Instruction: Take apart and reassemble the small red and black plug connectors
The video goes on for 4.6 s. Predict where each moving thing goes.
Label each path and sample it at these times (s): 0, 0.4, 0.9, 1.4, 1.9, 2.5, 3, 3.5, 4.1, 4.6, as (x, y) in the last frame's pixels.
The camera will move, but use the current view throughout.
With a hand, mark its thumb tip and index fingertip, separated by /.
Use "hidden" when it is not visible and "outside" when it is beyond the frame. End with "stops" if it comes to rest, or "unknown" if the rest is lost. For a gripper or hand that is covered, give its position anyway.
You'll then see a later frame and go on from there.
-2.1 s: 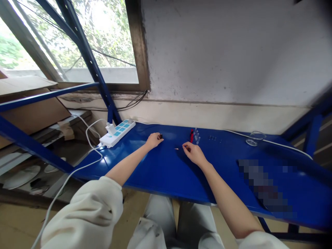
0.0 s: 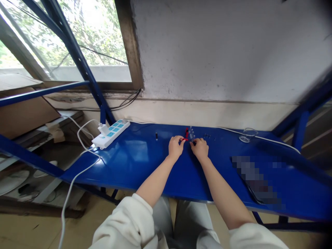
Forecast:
red plug connector: (185, 139) (187, 140) (186, 138) (188, 138) (189, 140) (186, 144) (168, 129) (161, 136) stops
left hand: (184, 140)/(185, 140) (186, 141)/(186, 140) (182, 139)/(183, 137) (186, 142)/(188, 132) (187, 144)/(190, 137) (185, 144)/(186, 143) (166, 127)/(167, 127) (159, 132)/(161, 133) stops
right hand: (192, 142)/(194, 141) (191, 143)/(191, 143) (190, 144)/(190, 145) (190, 144)/(191, 145) (191, 143)/(191, 145) (189, 145)/(189, 146) (184, 145)/(183, 144) (184, 146)/(183, 146) (184, 145)/(183, 146) (187, 144)/(186, 144)

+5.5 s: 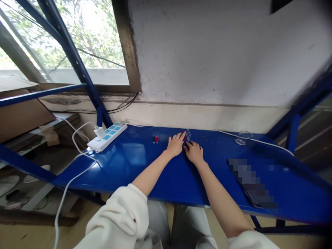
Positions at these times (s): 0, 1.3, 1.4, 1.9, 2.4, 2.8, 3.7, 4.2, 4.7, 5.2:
red plug connector: (185, 138) (173, 138) (173, 138) (175, 140) (176, 139) (180, 142) (162, 140) stops
left hand: (182, 141)/(186, 132) (171, 139)/(170, 138) (171, 139)/(170, 138) (173, 141)/(172, 140) (173, 140)/(172, 139) (177, 142)/(177, 141) (144, 136)/(146, 138) (145, 138)/(147, 139) (172, 148)/(174, 149) (181, 145)/(184, 137)
right hand: (185, 146)/(187, 142) (182, 147)/(181, 146) (184, 144)/(182, 144) (188, 139)/(188, 140) (189, 139)/(189, 140) (185, 142)/(184, 142) (161, 143)/(162, 144) (161, 145)/(163, 141) (187, 142)/(187, 142) (187, 144)/(187, 140)

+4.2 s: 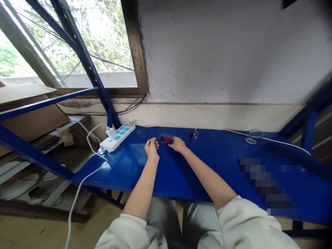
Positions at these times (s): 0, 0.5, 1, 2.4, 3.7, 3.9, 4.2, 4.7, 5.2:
black plug connector: hidden (192, 135) (191, 135) (184, 142) (182, 141) (187, 143) (187, 144) (184, 143) (186, 141)
clear plastic connector sleeve: hidden hidden hidden (195, 136) (190, 139) (191, 142) hidden hidden hidden
left hand: (155, 137)/(156, 139) (181, 147)/(183, 149) (190, 144)/(193, 136) (185, 144)/(185, 142) (179, 142)/(179, 141) (183, 143)/(182, 142) (185, 144)/(184, 143) (180, 142)/(181, 138) (168, 136)/(170, 135)
right hand: (169, 145)/(171, 141) (195, 141)/(195, 141) (196, 143)/(195, 140) (191, 141)/(194, 137) (196, 137)/(195, 139) (192, 138)/(192, 140) (191, 140)/(192, 142) (186, 143)/(186, 143) (184, 144)/(186, 145)

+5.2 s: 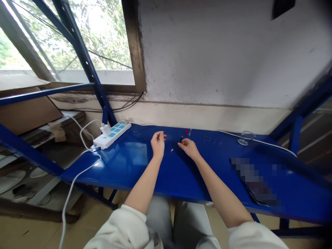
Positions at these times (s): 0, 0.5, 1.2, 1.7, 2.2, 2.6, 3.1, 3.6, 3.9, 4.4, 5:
black plug connector: (181, 140) (170, 137) stops
red plug connector: (187, 132) (187, 132) (187, 132) (187, 131) (185, 142) (180, 141) (180, 139) (181, 141) (178, 139) (176, 137) (176, 137)
left hand: (163, 134)/(165, 133) (155, 134)/(158, 136) (181, 146)/(182, 148) (181, 147)/(183, 149) (182, 146)/(186, 141) (177, 142)/(180, 140) (179, 141)/(179, 139) (180, 143)/(179, 141) (170, 137)/(171, 138) (171, 138)/(171, 140) (171, 141)/(170, 143)
right hand: (179, 143)/(181, 144) (170, 141)/(171, 141) (192, 138)/(195, 138) (185, 134)/(187, 134) (187, 143)/(184, 144) (183, 143)/(182, 144) (186, 142)/(183, 140) (183, 144)/(182, 143) (177, 142)/(178, 143) (175, 142)/(176, 141) (186, 140)/(184, 139)

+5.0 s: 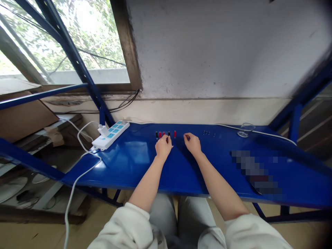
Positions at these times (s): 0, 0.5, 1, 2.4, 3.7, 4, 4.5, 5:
red plug connector: (175, 133) (175, 133) (175, 135) (177, 135) (179, 138) (187, 130) stops
left hand: (170, 138)/(170, 140) (161, 133)/(164, 137) (163, 133)/(165, 137) (173, 135)/(174, 136) (174, 136)/(176, 137) (178, 141)/(179, 141) (180, 144)/(182, 146) (178, 143)/(180, 141)
right hand: (185, 136)/(183, 136) (178, 140)/(179, 138) (174, 138)/(175, 137) (186, 132)/(185, 140) (178, 139)/(180, 141) (186, 132)/(186, 132) (185, 132)/(186, 130) (187, 133)/(187, 133)

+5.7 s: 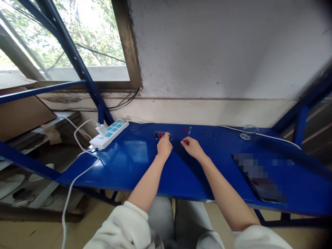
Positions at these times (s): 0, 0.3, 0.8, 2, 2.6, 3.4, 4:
black plug connector: (170, 136) (177, 138) (178, 138) (175, 140) (168, 137) (184, 133) (185, 134)
clear plastic connector sleeve: hidden hidden (183, 138) hidden (188, 138) (189, 134) (189, 134)
left hand: (169, 138)/(171, 134) (175, 139)/(177, 136) (178, 138)/(177, 136) (176, 136)/(176, 137) (172, 135)/(169, 137) (186, 134)/(185, 134) (186, 135)/(185, 136)
right hand: (182, 141)/(183, 143) (184, 135)/(183, 144) (185, 135)/(185, 144) (179, 141)/(178, 141) (188, 141)/(187, 140) (189, 136)/(189, 137) (189, 136)/(190, 137)

